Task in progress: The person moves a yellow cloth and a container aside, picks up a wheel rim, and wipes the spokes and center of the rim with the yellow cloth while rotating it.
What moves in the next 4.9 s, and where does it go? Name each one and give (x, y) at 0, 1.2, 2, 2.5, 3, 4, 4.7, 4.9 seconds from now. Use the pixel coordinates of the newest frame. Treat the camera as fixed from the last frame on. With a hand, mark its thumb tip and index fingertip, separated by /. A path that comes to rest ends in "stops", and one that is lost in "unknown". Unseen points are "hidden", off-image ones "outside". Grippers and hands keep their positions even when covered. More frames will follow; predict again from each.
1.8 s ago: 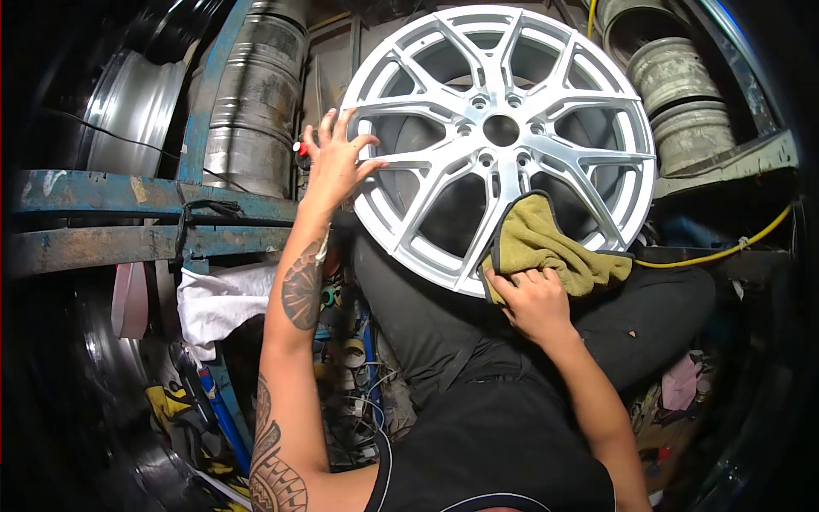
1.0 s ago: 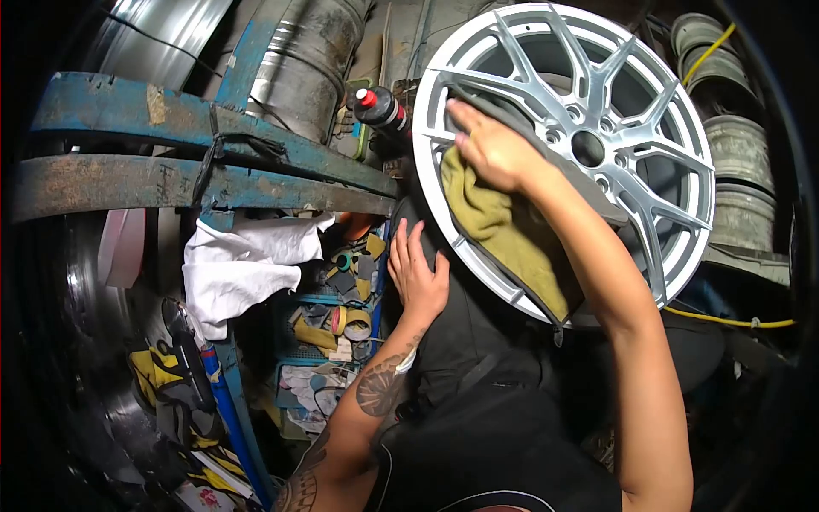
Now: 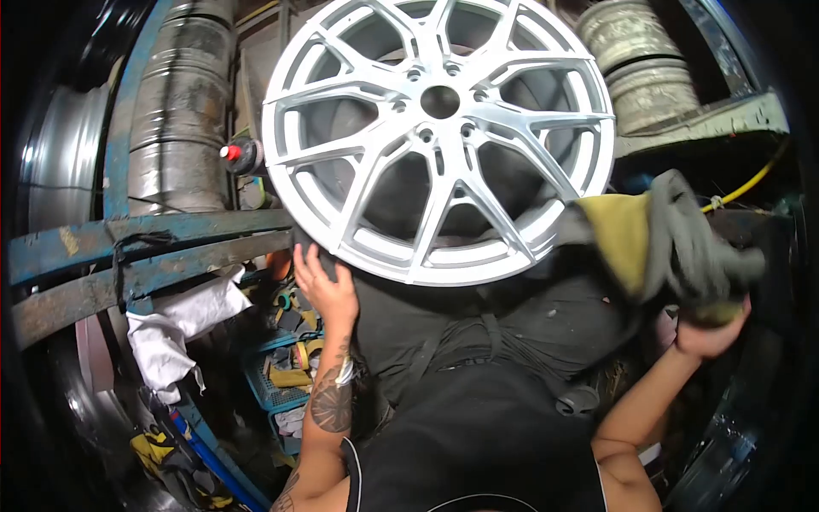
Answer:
yellow and grey cloth: (659, 243) (484, 185) (526, 164) (508, 153) (681, 190) (507, 224) (487, 203) (482, 209)
left hand: (339, 263)/(314, 246) (335, 260)/(311, 245) (332, 262)/(311, 245) (329, 261)/(310, 246) (326, 267)/(307, 250) (299, 190)/(275, 161) (295, 182)/(274, 157) (297, 179)/(273, 155)
right hand: (732, 292)/(726, 261) (477, 179)/(484, 171) (541, 132)/(523, 130) (505, 163)/(508, 150) (735, 147)/(734, 132) (531, 145)/(533, 174) (452, 141)/(448, 118) (441, 154)/(438, 117)

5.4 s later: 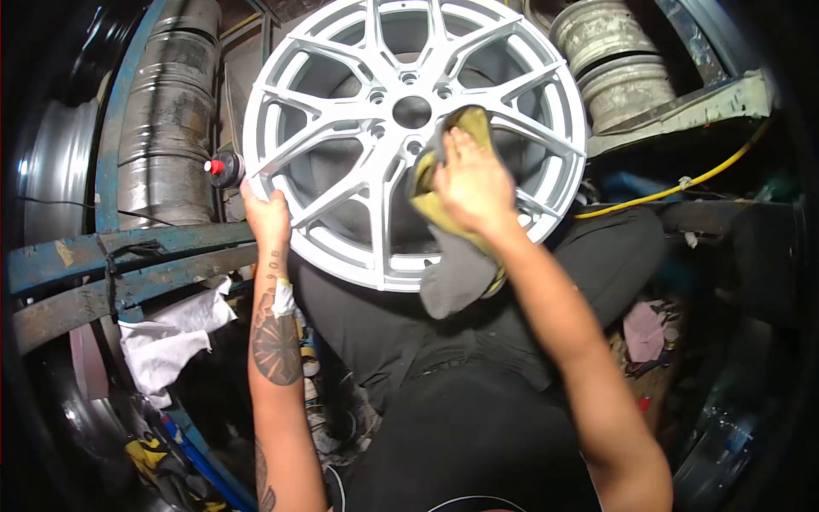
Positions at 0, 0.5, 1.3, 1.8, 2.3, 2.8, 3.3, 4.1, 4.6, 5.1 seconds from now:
yellow and grey cloth: (454, 220) (413, 282) (491, 223) (530, 227) (508, 245) (497, 242) (541, 210) (488, 227) (502, 237) (563, 205)
right hand: (431, 171)/(441, 136) (416, 236)/(415, 213) (450, 223)/(453, 184) (552, 208)/(533, 172) (482, 276)/(476, 251) (484, 286)/(476, 255) (538, 247)/(526, 216) (433, 183)/(440, 173) (414, 291)/(428, 275) (535, 251)/(535, 222)

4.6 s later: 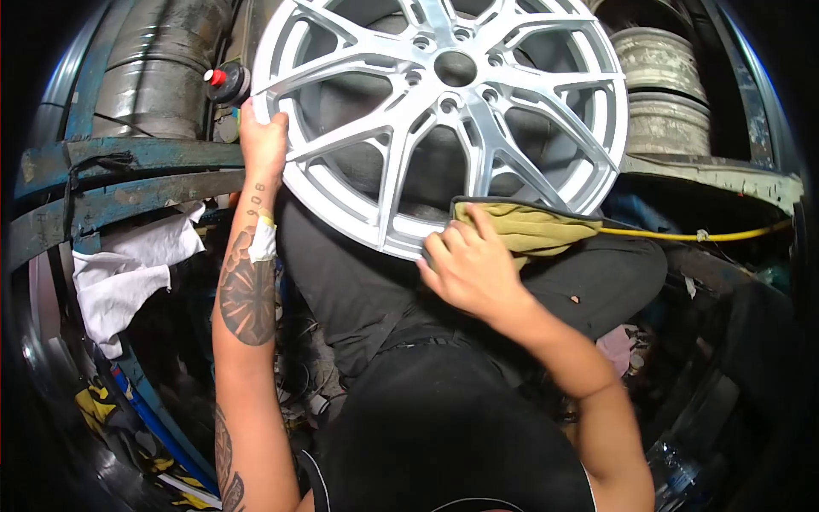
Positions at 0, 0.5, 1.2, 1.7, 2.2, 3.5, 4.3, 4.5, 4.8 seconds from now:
yellow and grey cloth: (525, 228) (594, 215) (559, 255) (526, 232) (481, 237) (456, 217) (437, 211) (435, 203) (513, 180)
left hand: (282, 111)/(268, 93) (280, 109)/(270, 94) (354, 204)/(308, 190) (330, 191)/(285, 167) (279, 117)/(277, 89) (283, 110)/(275, 91) stops
right hand: (417, 261)/(436, 247) (553, 251)/(561, 222) (641, 165)/(604, 151) (502, 154)/(507, 181) (501, 177)/(494, 200) (447, 224)/(468, 196) (442, 126)/(467, 135) (447, 106)/(452, 121) (600, 170)/(594, 166)

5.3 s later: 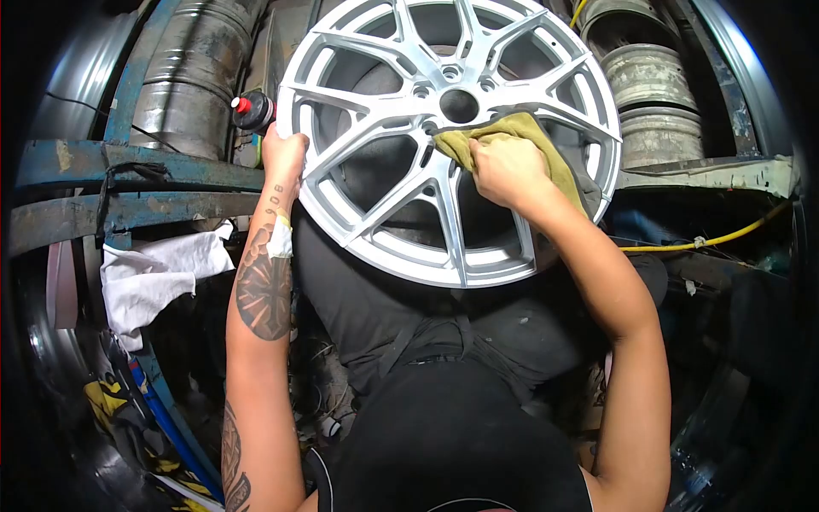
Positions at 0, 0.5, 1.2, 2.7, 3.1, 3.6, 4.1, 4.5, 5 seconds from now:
yellow and grey cloth: (522, 151) (499, 141) (494, 165) (523, 200) (511, 193) (514, 205) (589, 199) (682, 243) (551, 210)
left hand: (304, 136)/(299, 122) (305, 138)/(299, 123) (346, 122)/(318, 99) (481, 239)/(492, 227) (479, 240)/(489, 230) (487, 271)/(507, 264) (509, 356)/(542, 346) (538, 361)/(575, 349) (366, 196)/(364, 163)
right hand: (483, 160)/(480, 150) (479, 152)/(479, 130) (479, 163)/(478, 143) (503, 172)/(508, 121) (492, 178)/(488, 128) (496, 202)/(494, 156) (606, 167)/(616, 147) (614, 194)/(633, 158) (490, 177)/(518, 132)

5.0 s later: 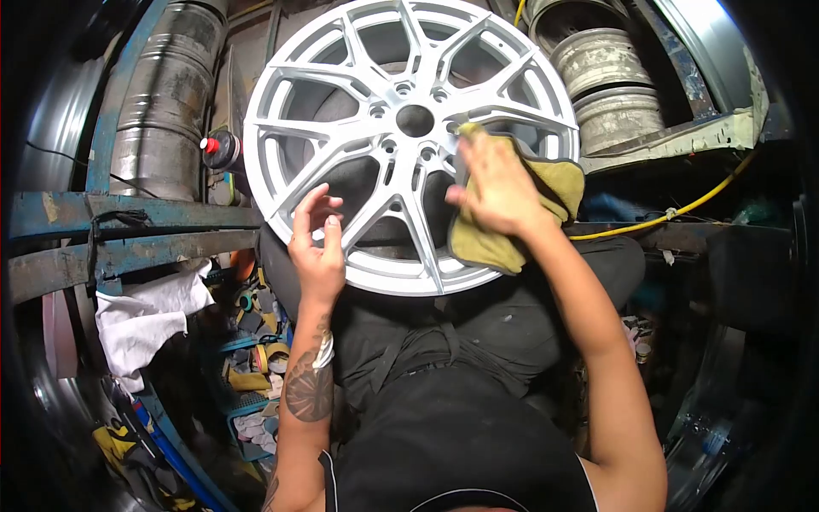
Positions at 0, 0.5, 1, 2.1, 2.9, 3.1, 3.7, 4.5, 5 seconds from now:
yellow and grey cloth: (514, 207) (520, 206) (509, 220) (501, 267) (554, 177) (555, 172) (507, 203) (477, 226) (467, 231)
left hand: (334, 221)/(328, 189) (342, 219)/(337, 192) (345, 217)/(342, 193) (311, 229)/(299, 203) (320, 246)/(276, 231) (319, 246)/(269, 226) (271, 177)/(245, 143) (271, 176)/(244, 141) (254, 179)/(226, 159)
right hand: (451, 185)/(472, 137) (485, 178)/(498, 140) (473, 245)/(489, 196) (504, 292)/(484, 263) (517, 139)/(533, 163) (490, 148)/(513, 171) (467, 169)/(460, 179) (420, 292)/(445, 257) (447, 269)/(456, 244)

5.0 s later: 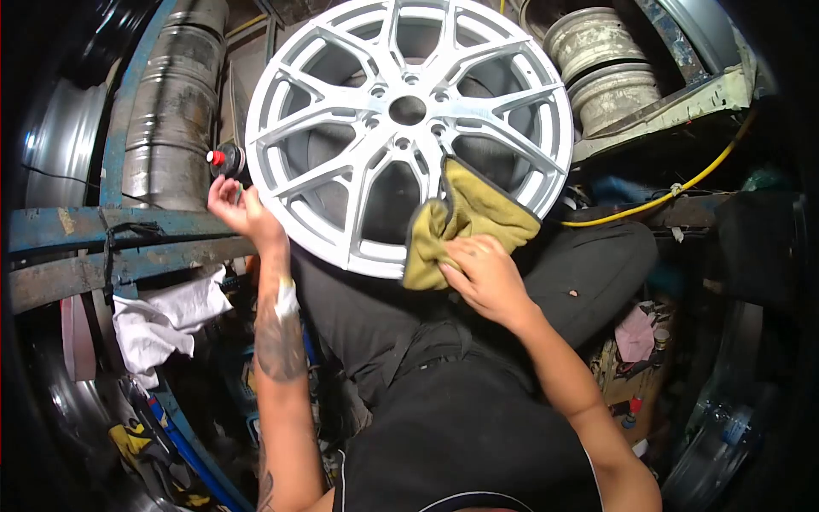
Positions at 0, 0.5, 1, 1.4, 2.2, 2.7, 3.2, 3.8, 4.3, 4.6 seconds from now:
yellow and grey cloth: (463, 220) (518, 225) (494, 219) (501, 213) (475, 334) (479, 269) (474, 277) (523, 227) (475, 200) (457, 212)
left hand: (256, 185)/(229, 169) (364, 492)/outside (338, 470)/(325, 481) (391, 432)/(365, 459) (482, 334)/(485, 310) (460, 331)/(483, 310) (451, 354)/(490, 340) (474, 327)/(511, 297) (413, 272)/(426, 237) (318, 214)/(307, 188)
right hand: (445, 259)/(454, 234) (502, 286)/(505, 235) (488, 278)/(479, 238) (484, 272)/(477, 228) (493, 347)/(478, 324) (467, 258)/(470, 242) (468, 271)/(466, 259) (555, 180)/(534, 162) (426, 171)/(437, 156) (422, 169)/(438, 149)

